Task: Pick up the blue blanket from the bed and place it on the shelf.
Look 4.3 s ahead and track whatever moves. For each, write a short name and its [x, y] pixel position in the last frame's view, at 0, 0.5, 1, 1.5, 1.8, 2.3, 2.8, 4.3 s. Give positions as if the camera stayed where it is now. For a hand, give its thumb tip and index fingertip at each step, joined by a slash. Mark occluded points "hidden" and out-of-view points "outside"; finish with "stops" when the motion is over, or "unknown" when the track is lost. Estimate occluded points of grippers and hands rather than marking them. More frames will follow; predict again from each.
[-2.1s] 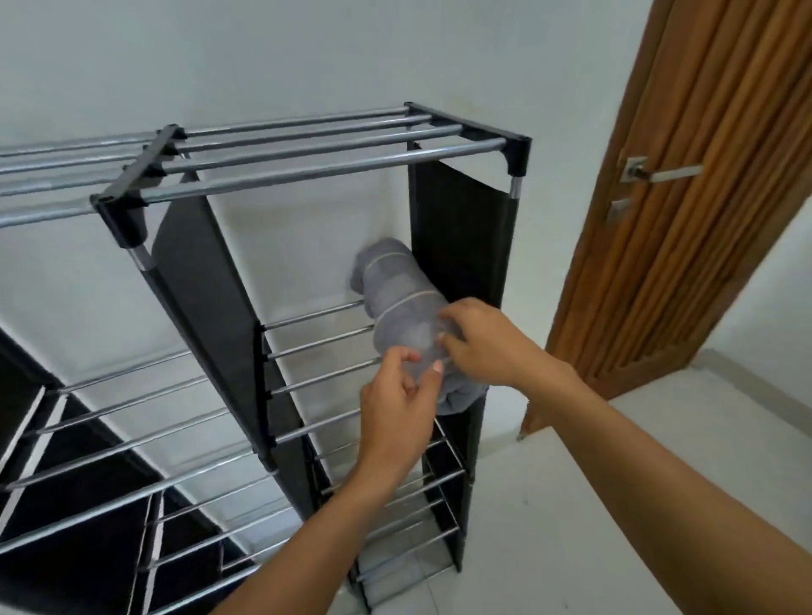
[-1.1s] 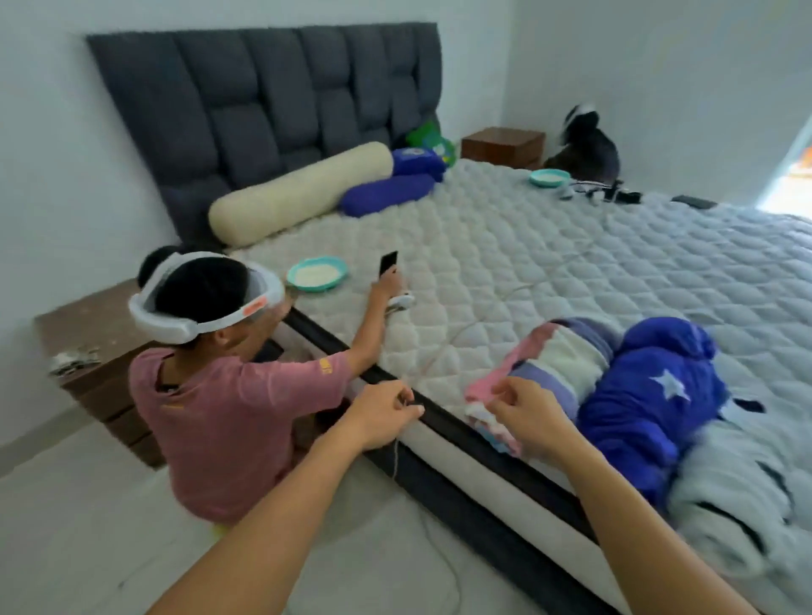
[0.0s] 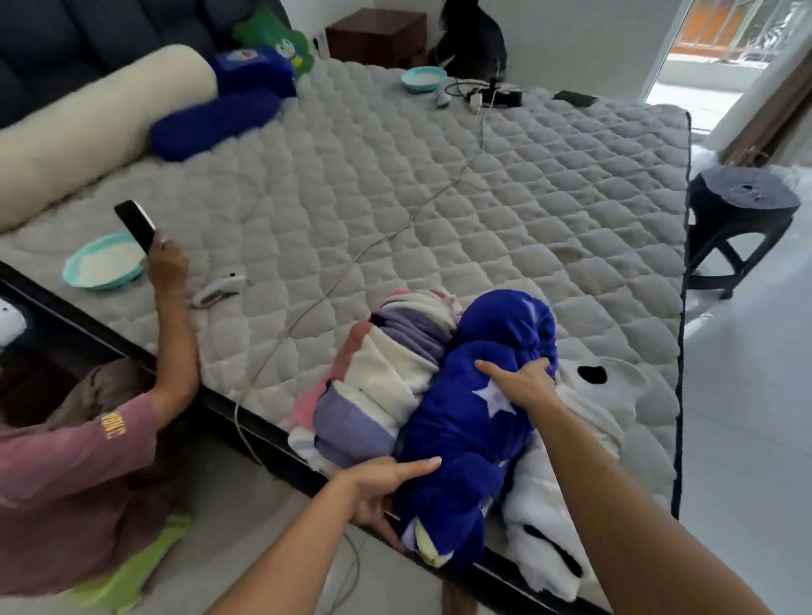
blue blanket with white stars: [475, 418] [491, 418] [447, 431] hidden hidden hidden hidden hidden
left hand: [449, 467]/[427, 480] [453, 478]/[435, 459] [396, 527]/[390, 480] outside unknown
right hand: [481, 358]/[548, 360] [508, 378]/[526, 382] [460, 369]/[486, 340] unknown

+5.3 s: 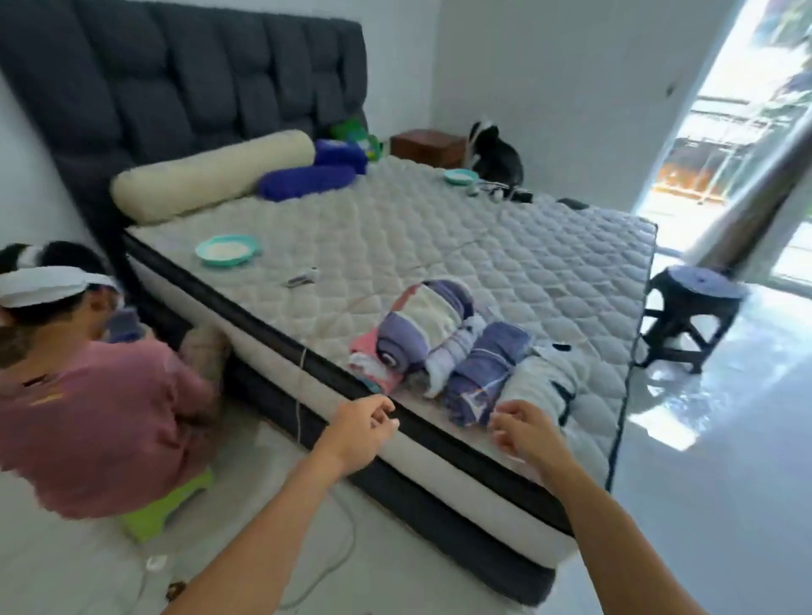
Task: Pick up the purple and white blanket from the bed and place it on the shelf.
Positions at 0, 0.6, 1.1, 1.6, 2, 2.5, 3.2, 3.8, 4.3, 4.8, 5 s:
purple and white striped blanket: [424, 322] [424, 322] [427, 320] [424, 318] [332, 282] outside hidden hidden hidden hidden hidden
left hand: [394, 425]/[392, 417] [399, 343]/[397, 350] [396, 321]/[392, 347] [399, 319]/[392, 338] [302, 308]/[292, 318] outside unknown
right hand: [491, 423]/[492, 421] [476, 346]/[480, 344] [452, 272]/[465, 277] [440, 280]/[457, 297] [352, 247]/[362, 249] outside unknown

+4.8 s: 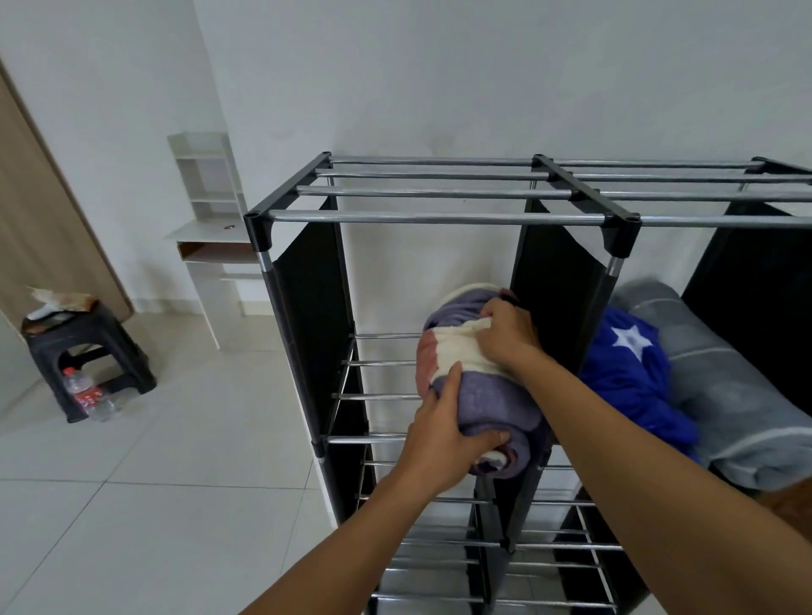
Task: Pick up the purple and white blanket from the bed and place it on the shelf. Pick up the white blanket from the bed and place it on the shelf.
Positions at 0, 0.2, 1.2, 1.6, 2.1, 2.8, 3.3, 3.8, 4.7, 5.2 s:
purple and white striped blanket: [475, 374] [465, 357] [476, 353] stops
left hand: [506, 430]/[453, 354] [499, 416]/[452, 350] outside unknown
right hand: [483, 326]/[483, 312] [477, 318]/[484, 296] outside unknown

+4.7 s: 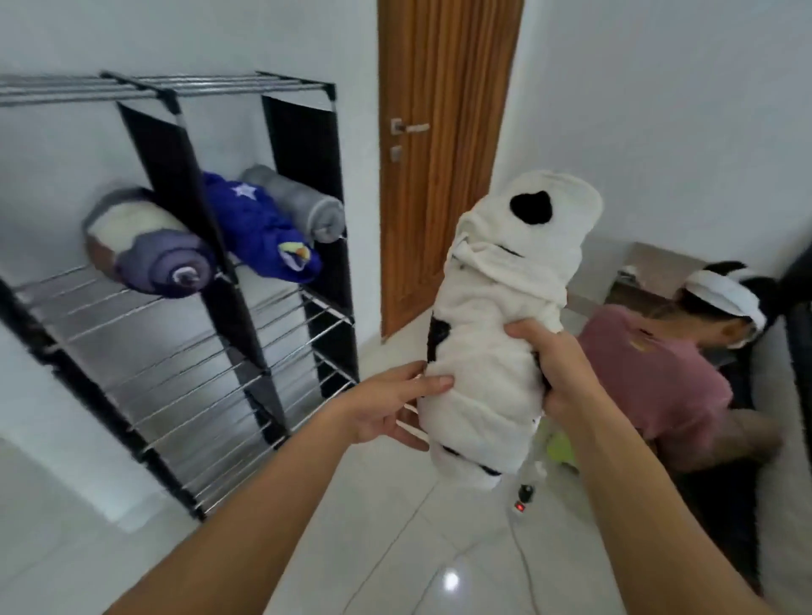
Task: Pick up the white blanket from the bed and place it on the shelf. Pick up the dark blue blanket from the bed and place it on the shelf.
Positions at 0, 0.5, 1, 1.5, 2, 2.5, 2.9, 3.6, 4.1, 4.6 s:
white blanket with black patches: [499, 323] [166, 264] [52, 241] [60, 277] stops
left hand: [454, 385]/[451, 374] [162, 342]/[159, 331] [81, 283]/[38, 267] [87, 286]/[38, 260] [92, 291]/[50, 263] [178, 291]/[154, 254] [337, 263]/[332, 225] outside outside outside
right hand: [501, 329]/[505, 311] [168, 267]/[169, 243] [57, 222]/[50, 232] [47, 233]/[62, 238] [49, 247]/[45, 243] [183, 226]/[177, 220] [398, 248]/[401, 234] outside outside outside

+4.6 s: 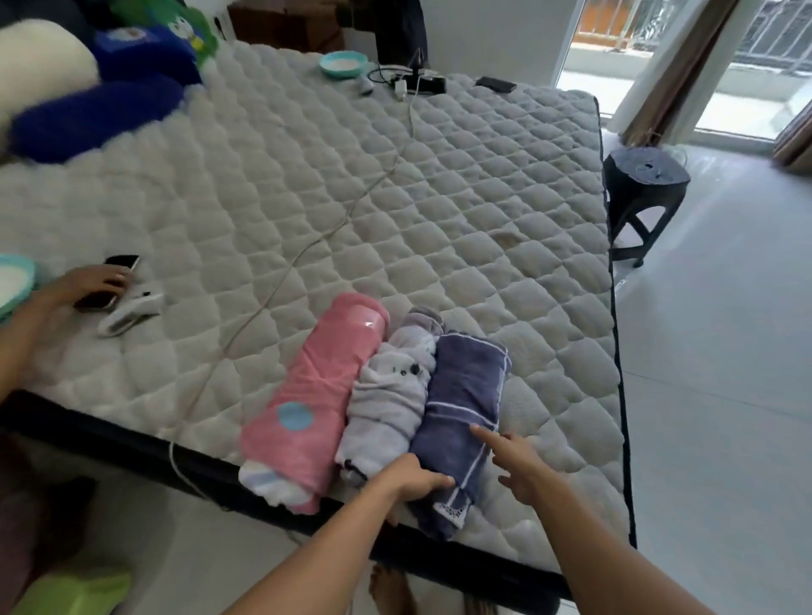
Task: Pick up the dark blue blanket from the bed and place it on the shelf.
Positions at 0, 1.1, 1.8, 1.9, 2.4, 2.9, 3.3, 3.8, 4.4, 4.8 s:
dark blue blanket with white lines: [459, 425] outside hidden hidden hidden hidden hidden hidden hidden hidden
left hand: [459, 478]/[429, 467] outside unknown
right hand: [467, 425]/[485, 437] [387, 580]/[376, 533] unknown

